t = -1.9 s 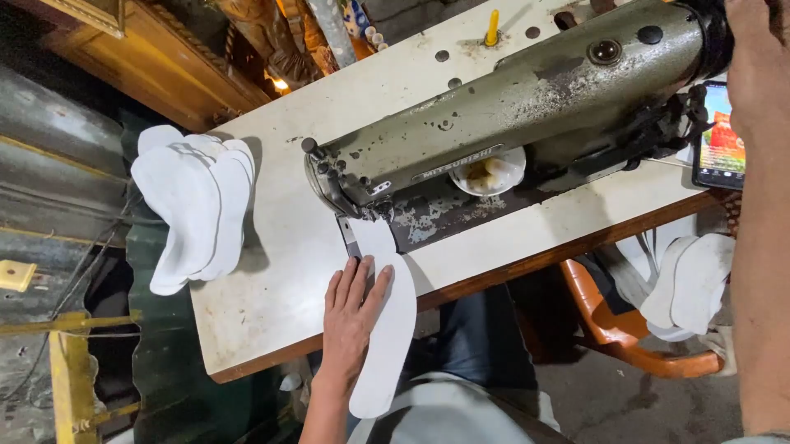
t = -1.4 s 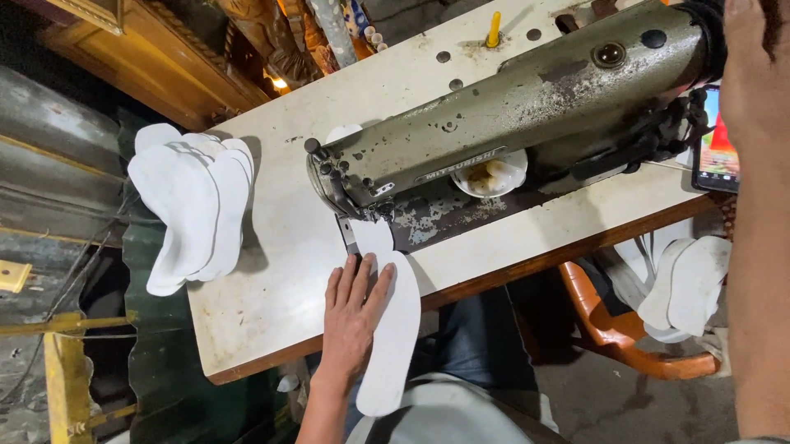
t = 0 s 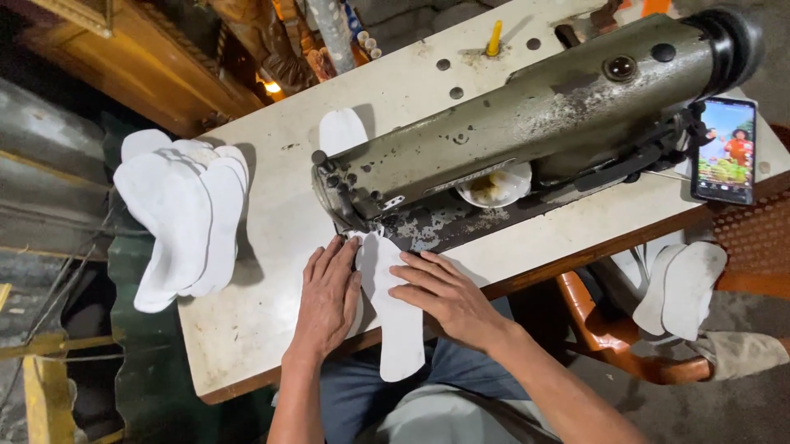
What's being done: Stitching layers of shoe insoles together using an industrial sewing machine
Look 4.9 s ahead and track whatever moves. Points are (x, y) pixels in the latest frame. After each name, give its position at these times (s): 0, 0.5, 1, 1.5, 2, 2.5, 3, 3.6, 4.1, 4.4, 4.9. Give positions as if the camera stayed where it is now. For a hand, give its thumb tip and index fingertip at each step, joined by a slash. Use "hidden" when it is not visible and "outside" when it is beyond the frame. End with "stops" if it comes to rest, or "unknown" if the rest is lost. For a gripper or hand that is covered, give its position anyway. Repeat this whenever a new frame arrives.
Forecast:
white insole: (343, 134) (343, 134) (329, 141) (300, 220) (297, 250) (190, 207) (198, 209) stops
white insole: (396, 308) (386, 306) (383, 303) (375, 285) (372, 280) (365, 269) (372, 265) (372, 261) (369, 260) (367, 256) (365, 248)
left hand: (356, 276)/(358, 240) (340, 258)/(335, 220) (326, 229)/(333, 224) (316, 263)/(294, 251) (307, 301)/(284, 280) (220, 266)/(185, 245) (381, 331)/(372, 293) (382, 316)/(366, 284) (380, 310)/(358, 265) (375, 302)/(351, 255) (380, 294)/(347, 230)
right hand: (412, 295)/(391, 294) (413, 305)/(375, 282) (405, 310)/(385, 281) (400, 298)/(388, 280) (381, 300)/(388, 262) (380, 307)/(384, 263) (384, 302)/(387, 257) (386, 302)/(387, 258) (382, 292)/(383, 263) (385, 281)/(388, 260) (380, 278)/(382, 255)

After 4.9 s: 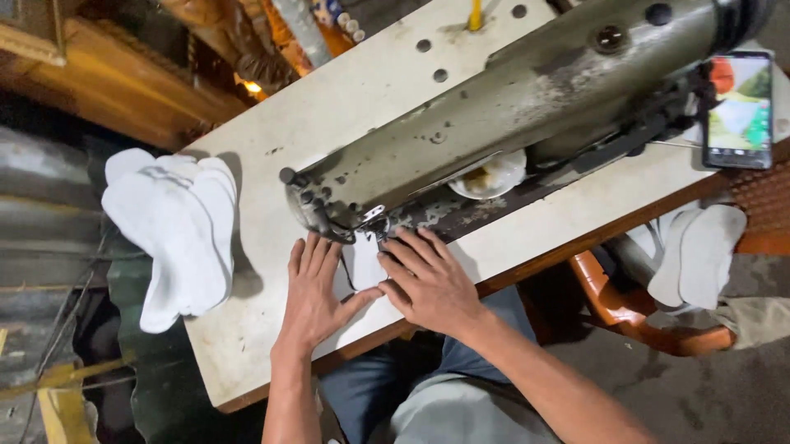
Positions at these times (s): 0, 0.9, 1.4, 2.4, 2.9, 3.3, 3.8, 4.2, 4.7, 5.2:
white insole: (362, 253) (351, 242) (348, 239) (305, 264) (360, 293) (369, 278) (370, 274) (368, 272) (366, 263) (357, 254)
left hand: (383, 296)/(342, 235) (379, 272)/(337, 213) (379, 260)/(333, 201) (378, 292)/(339, 257) (416, 346)/(390, 311) unknown
right hand: (379, 284)/(378, 260) (383, 278)/(379, 255) (380, 278)/(377, 249) (384, 281)/(376, 246) (393, 279)/(380, 250) (387, 278)/(379, 248) (392, 274)/(378, 247) (395, 271)/(382, 247) (396, 270)/(385, 246) (385, 276)/(383, 252)

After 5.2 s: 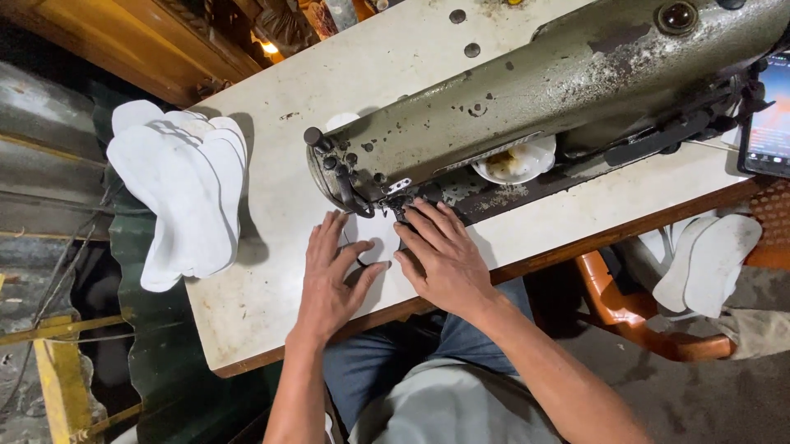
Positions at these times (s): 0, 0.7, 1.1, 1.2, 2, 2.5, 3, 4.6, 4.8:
white insole: (368, 228) (364, 223) (363, 221) (363, 221) (322, 178) (300, 253) (341, 259) (371, 264) (383, 268)
white insole: (718, 264) (718, 264) (718, 264) (718, 264) (707, 267) (687, 290) (528, 296) (449, 259) (449, 259)
left hand: (387, 264)/(374, 245) (382, 248)/(358, 209) (372, 239)/(354, 209) (372, 237)/(355, 206) (375, 238)/(349, 215) (384, 258)/(354, 231) (365, 288)/(336, 265) (388, 328)/(377, 293) (392, 328)/(382, 292)
right hand: (395, 253)/(395, 228) (396, 256)/(392, 231) (576, 294)/(607, 270) (613, 292)/(654, 268) (698, 300)/(726, 298) (678, 315)/(695, 323) (541, 330)/(562, 307) outside outside

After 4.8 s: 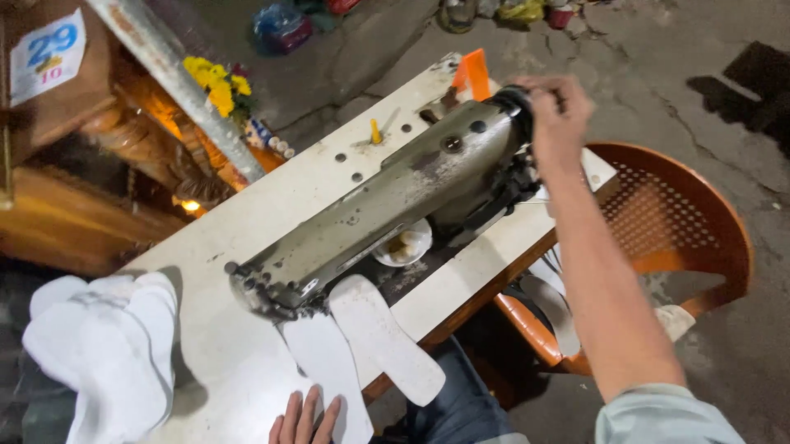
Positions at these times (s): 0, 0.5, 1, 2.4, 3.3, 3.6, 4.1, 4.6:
white insole: (333, 372) (329, 364) (327, 356) (324, 338) (323, 340) (320, 337) (315, 333) (310, 328)
white insole: (385, 339) (385, 339) (385, 339) (398, 358) (399, 364) (399, 361) (401, 364) (385, 403)
black sewing machine handwheel: (518, 113) (512, 118) hidden (532, 124) stops
left hand: (355, 433)/(338, 397) (369, 439)/(334, 389) (360, 409)/(328, 378) (355, 379)/(313, 344) (347, 369)/(303, 335) (340, 363)/(297, 331) (333, 361)/(295, 330) (328, 352)/(300, 326)
right hand: (531, 89)/(522, 84) (532, 93)/(531, 100) unknown

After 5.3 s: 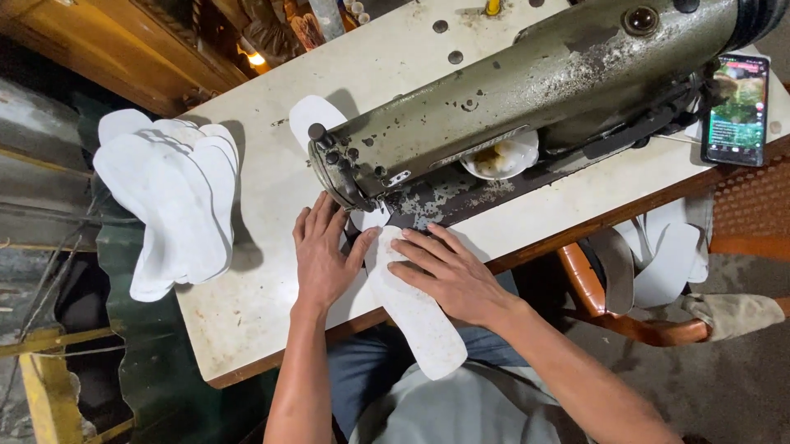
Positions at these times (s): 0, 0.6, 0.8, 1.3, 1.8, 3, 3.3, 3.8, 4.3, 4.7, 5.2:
white insole: (336, 160) (323, 129) (321, 126) (315, 125) (311, 122) (152, 215) (158, 219) stops
white insole: (412, 303) (410, 294) (407, 290) (403, 286) (397, 283) (394, 265) (389, 265) (387, 256) (383, 248) (383, 250) (380, 242)
left hand: (376, 233)/(353, 203) (367, 224)/(349, 196) (365, 222)/(349, 195) (360, 220)/(349, 196) (339, 210)/(330, 179) (179, 276)/(155, 263) (374, 286)/(356, 247) (387, 278)/(363, 230) (392, 282)/(352, 226) (391, 292)/(353, 227) (395, 283)/(352, 218)
right hand: (413, 278)/(384, 266) (411, 267)/(384, 257) (410, 264)/(382, 253) (417, 259)/(378, 246) (420, 259)/(377, 242) (411, 268)/(385, 249) (417, 306)/(383, 247) (409, 291)/(393, 247) (405, 281)/(398, 237) (398, 286)/(391, 242) (399, 278)/(393, 243)

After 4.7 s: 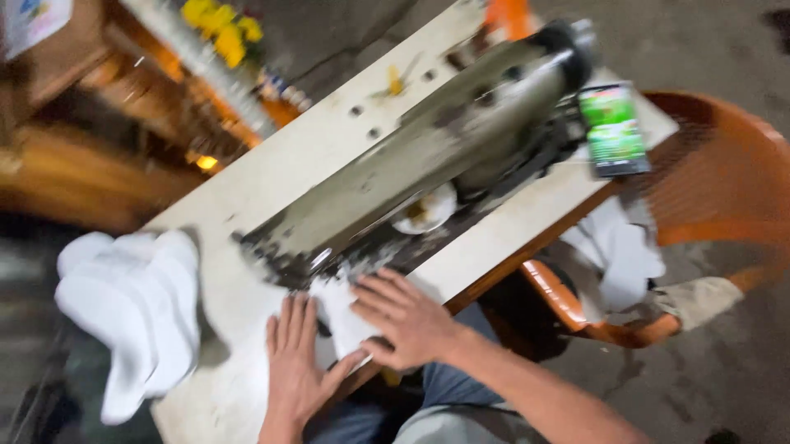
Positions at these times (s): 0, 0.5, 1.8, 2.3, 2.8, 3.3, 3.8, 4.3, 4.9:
white insole: (343, 314) (337, 309) (337, 304) (332, 297) (325, 295) (316, 294) (277, 255) (261, 319) (333, 325)
left hand: (360, 354)/(312, 298) (360, 344)/(309, 291) (350, 331)/(304, 299) (343, 320)/(301, 303) (336, 311)/(300, 309) (333, 302)/(297, 258) (332, 300)/(292, 269) (341, 330)/(302, 307) (376, 364)/(352, 346)
right hand: (361, 348)/(349, 306) (360, 340)/(348, 308) (359, 335)/(354, 292) (358, 329)/(355, 297) (354, 336)/(346, 288) (348, 333)/(344, 288) (350, 329)/(340, 284) stops

